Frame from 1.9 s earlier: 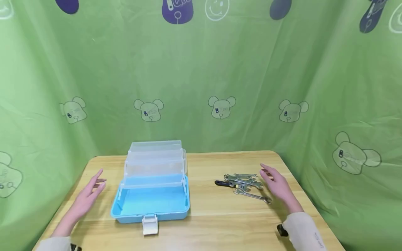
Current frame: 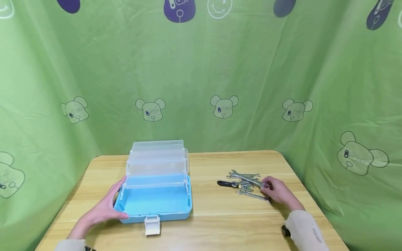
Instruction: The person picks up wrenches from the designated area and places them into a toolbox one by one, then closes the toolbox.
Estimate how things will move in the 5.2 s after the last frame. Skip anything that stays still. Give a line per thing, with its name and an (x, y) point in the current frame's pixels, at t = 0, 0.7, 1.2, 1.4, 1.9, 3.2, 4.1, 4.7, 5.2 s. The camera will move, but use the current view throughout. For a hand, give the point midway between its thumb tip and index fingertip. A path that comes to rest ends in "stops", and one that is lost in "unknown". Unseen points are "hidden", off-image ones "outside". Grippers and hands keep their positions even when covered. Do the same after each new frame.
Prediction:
large silver open-end wrench: (248, 179) (247, 175) (246, 173) (242, 170) (229, 166) (174, 172) (157, 171) (154, 170) (153, 168)
right hand: (270, 186) (267, 175) (267, 171) (265, 170) (256, 168) (198, 171) (177, 172) stops

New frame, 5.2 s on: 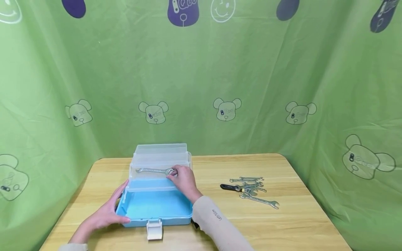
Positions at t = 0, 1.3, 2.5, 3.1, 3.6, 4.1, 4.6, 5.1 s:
right hand: (179, 172) (182, 171) (270, 178) (269, 183) (268, 184) (268, 185) (268, 186) (268, 183)

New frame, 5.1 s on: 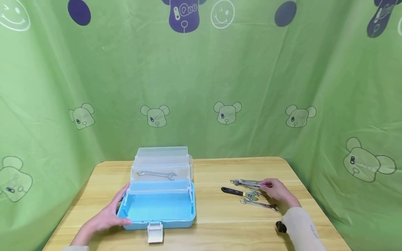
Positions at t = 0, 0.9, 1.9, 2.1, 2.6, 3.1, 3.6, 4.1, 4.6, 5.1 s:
medium silver open-end wrench: (249, 184) (250, 184) (244, 181) (241, 179) (232, 178) (219, 178) (199, 178) (182, 179) (175, 182) (169, 180)
right hand: (269, 185) (265, 183) (261, 182) (259, 180) (252, 180) (238, 179) (218, 178) (200, 179) (192, 181) (186, 182)

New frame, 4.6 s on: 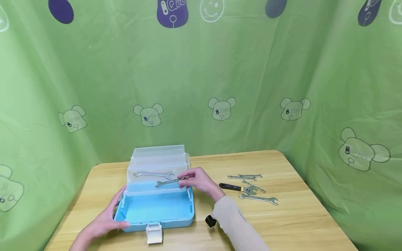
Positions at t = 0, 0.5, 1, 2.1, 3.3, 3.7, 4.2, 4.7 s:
medium silver open-end wrench: (171, 181) (166, 180) (160, 179) (158, 178) stops
right hand: (189, 179) (183, 181) (178, 182) (177, 180) (179, 176) (179, 175) (206, 171) (249, 184)

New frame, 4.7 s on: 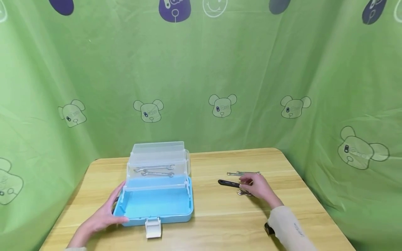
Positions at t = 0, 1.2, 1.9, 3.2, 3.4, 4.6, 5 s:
black-handled adjustable wrench: (236, 185) (236, 184) (236, 172) (240, 164) (239, 165) (232, 166) (219, 164)
right hand: (248, 181) (248, 183) (248, 174) (245, 165) (247, 163) (247, 155) (235, 154)

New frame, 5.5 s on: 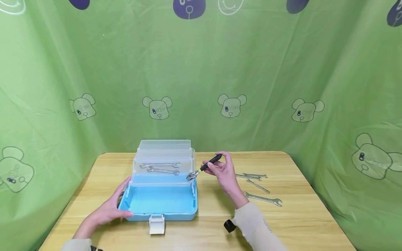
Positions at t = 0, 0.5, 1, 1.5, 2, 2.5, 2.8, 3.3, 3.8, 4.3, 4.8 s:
black-handled adjustable wrench: (205, 167) (193, 168) (187, 170) (182, 172) (176, 174) (169, 176) (165, 178) (162, 178) (157, 178) stops
right hand: (222, 157) (210, 159) (203, 162) (196, 167) (190, 172) (184, 174) (180, 176) stops

